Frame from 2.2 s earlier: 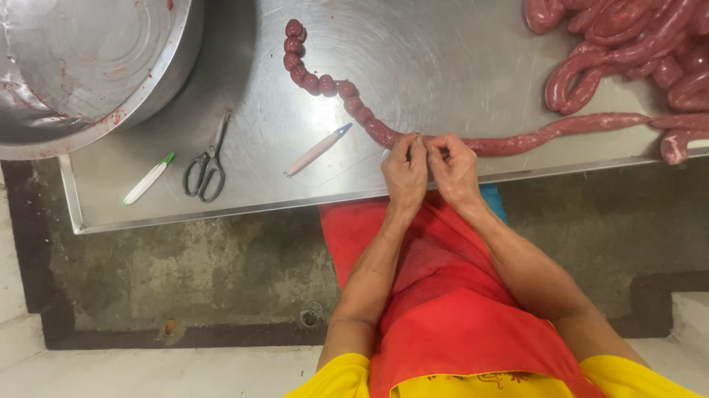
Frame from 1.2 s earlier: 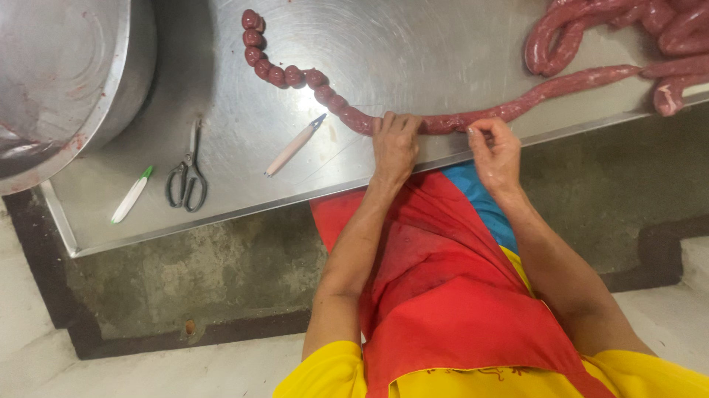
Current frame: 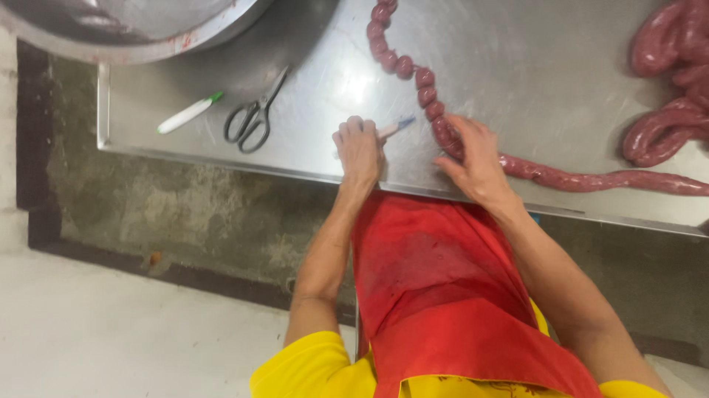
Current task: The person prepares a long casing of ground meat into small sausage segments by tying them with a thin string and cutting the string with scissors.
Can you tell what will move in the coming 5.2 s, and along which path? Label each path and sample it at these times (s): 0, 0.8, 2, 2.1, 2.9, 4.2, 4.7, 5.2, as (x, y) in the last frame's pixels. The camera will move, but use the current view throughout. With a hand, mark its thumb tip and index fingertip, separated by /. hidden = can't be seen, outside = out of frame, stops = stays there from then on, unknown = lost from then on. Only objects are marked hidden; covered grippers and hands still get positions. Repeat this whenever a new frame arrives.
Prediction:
blue netting needle wound with string: (383, 133) (431, 141) (458, 136) (476, 156) (368, 286) (528, 79) (442, 133) (422, 139)
long filled sausage casing: (537, 174) (557, 175) (552, 170) (554, 174) (557, 168) stops
left hand: (383, 136)/(374, 129) (425, 141)/(422, 126) (444, 152)/(445, 131) (450, 158)/(454, 142) (374, 288)/(391, 279) (527, 96)/(512, 90) (426, 153)/(426, 131) (431, 147)/(435, 145)
right hand: (439, 161)/(450, 119) (447, 138)/(453, 123) (446, 155)/(445, 140) (440, 153)/(441, 140) (437, 144)/(446, 144) (444, 158)/(445, 139) (451, 150)/(444, 140) (440, 151)/(454, 138)

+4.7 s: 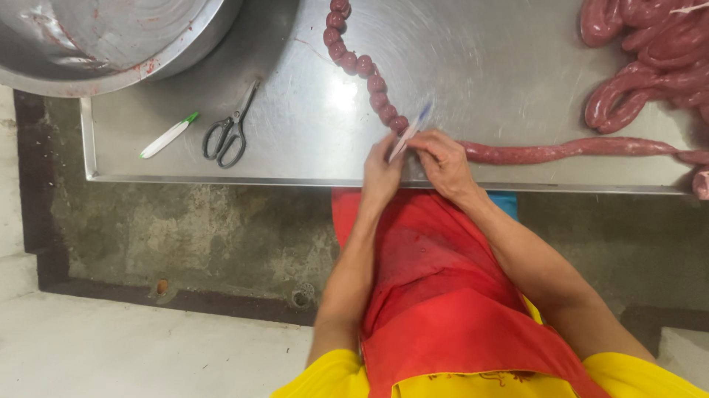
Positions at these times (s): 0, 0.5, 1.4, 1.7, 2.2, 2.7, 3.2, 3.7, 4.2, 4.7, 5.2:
blue netting needle wound with string: (410, 133) (384, 139) (311, 141) (421, 147) (445, 110) (383, 112) (383, 95) (387, 162) (443, 191) (238, 161) (416, 203)
long filled sausage casing: (521, 156) (523, 154) (547, 154) (556, 154) (511, 159) (536, 128) (532, 129) (533, 126) (533, 127) (544, 114) (550, 140)
chain of tied sausage balls: (363, 66) (363, 66) (363, 66) (363, 66) outside (399, 50) stops
left hand: (399, 153)/(396, 132) (395, 146)/(400, 144) (310, 164)/(305, 140) (408, 154)/(405, 136) (429, 62)/(415, 36) (384, 119)/(379, 106) (400, 111)/(398, 99) (404, 175)/(410, 165) (450, 208)/(462, 196) (266, 176)/(271, 150) (419, 214)/(423, 199)
right hand: (420, 148)/(412, 139) (412, 150)/(423, 136) (440, 111)/(444, 109) (447, 138)/(453, 119) (402, 148)/(403, 128) (449, 139)/(442, 131) (417, 145)/(431, 128) (417, 143)/(433, 133) (421, 141)/(432, 135) (436, 122)/(447, 120) (443, 121)/(442, 128)

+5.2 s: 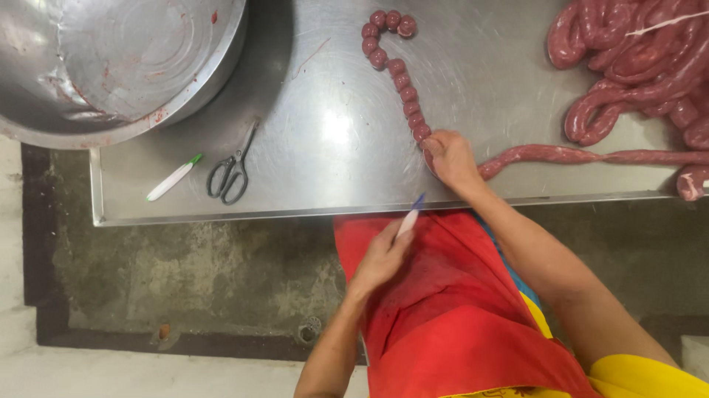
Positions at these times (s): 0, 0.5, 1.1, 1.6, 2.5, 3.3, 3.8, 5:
blue netting needle wound with string: (408, 221) (408, 125) (379, 214) (411, 121) (403, 174) (286, 170) (333, 151) (333, 151)
black-handled scissors: (235, 164) (235, 164) (235, 164) (235, 164) (235, 164) (235, 164) (239, 146) (341, 188)
long filled sausage casing: (526, 153) (519, 148) (521, 152) (524, 150) (513, 161) (504, 157) (518, 173) (513, 166)
left hand: (410, 231)/(413, 216) (419, 131)/(406, 118) (381, 210)/(391, 219) (426, 133)/(416, 108) (403, 188)/(397, 173) (263, 163)/(280, 168) (249, 173)/(224, 156) (353, 193)/(345, 166)
right hand: (426, 141)/(425, 148) (424, 148)/(419, 144) (429, 138)/(424, 146) (430, 146)/(426, 144) (436, 164)/(437, 143) (406, 153)/(414, 153) (432, 146)/(427, 142) (483, 130)/(482, 91)

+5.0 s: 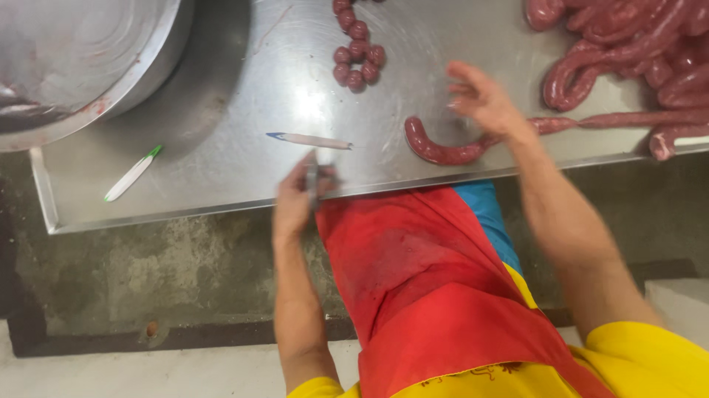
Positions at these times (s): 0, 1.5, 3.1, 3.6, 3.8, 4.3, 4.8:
black-handled scissors: (312, 180) (222, 159) stops
long filled sausage casing: (487, 142) (454, 131) (421, 131) (453, 133) (458, 136) (450, 130) (490, 140)
pile of coiled raw sausage: (629, 46) (629, 46) hidden (636, 89) stops
left hand: (326, 183)/(316, 155) (341, 124)/(334, 103) (321, 124)/(320, 113) (325, 126)/(329, 107) (366, 144)/(374, 111) (447, 135)/(449, 123) (452, 165)/(458, 136)
right hand: (455, 106)/(452, 64) (305, 118)/(307, 99) unknown

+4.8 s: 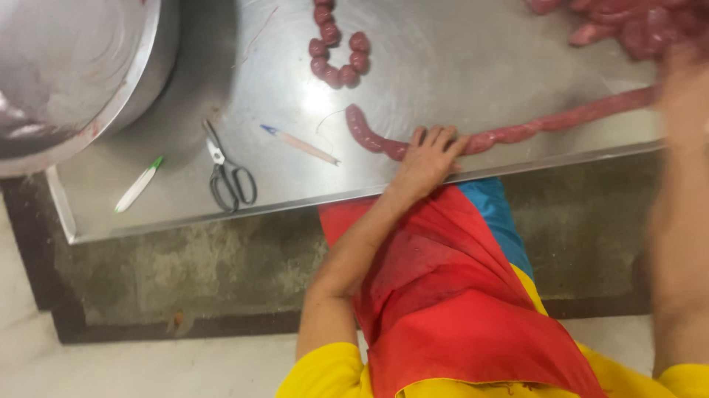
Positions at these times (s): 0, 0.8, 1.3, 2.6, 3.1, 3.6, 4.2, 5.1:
blue netting needle wound with string: (300, 145) (300, 145) (300, 145) (310, 135) (301, 158) (362, 194) (300, 189) (334, 97)
long filled sausage casing: (493, 137) (467, 109) (437, 127) (477, 130) (493, 130) (487, 128) (484, 128) (501, 122)
left hand: (454, 165)/(458, 135) (337, 135)/(331, 129) (337, 138)/(332, 131) (311, 144)/(311, 134) (308, 170)/(308, 176) (366, 205)/(363, 200) (309, 187)/(317, 182) (339, 117)/(334, 102)
right hand: (608, 77)/(629, 58) (343, 80)/(331, 89) (458, 84)/(461, 94) (343, 78)/(351, 93) (346, 141)/(349, 132) (362, 145)/(366, 138) (361, 145)/(355, 140) (380, 147)/(373, 128)

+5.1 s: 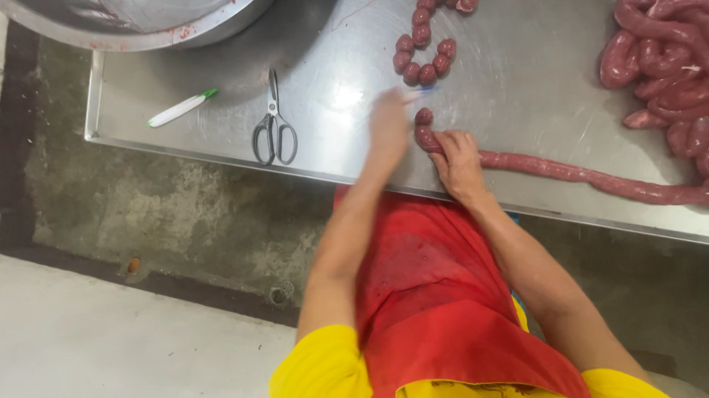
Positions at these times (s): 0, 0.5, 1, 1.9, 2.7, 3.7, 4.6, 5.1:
blue netting needle wound with string: (405, 98) (399, 125) (415, 137) (419, 136) (409, 133) (226, 289) (462, 120) (448, 108)
left hand: (403, 118)/(404, 102) (388, 145)/(393, 118) (418, 146)/(418, 130) (413, 155)/(411, 144) (416, 155)/(415, 155) (310, 279)/(348, 258) (458, 125)/(455, 124) (448, 111)/(440, 106)
right hand: (433, 156)/(435, 137) (435, 159)/(435, 141) (422, 162)/(433, 147) (428, 150)/(434, 143) (425, 148)/(432, 143) (418, 156)/(425, 153) (407, 151)/(408, 146) (428, 146)/(423, 139)

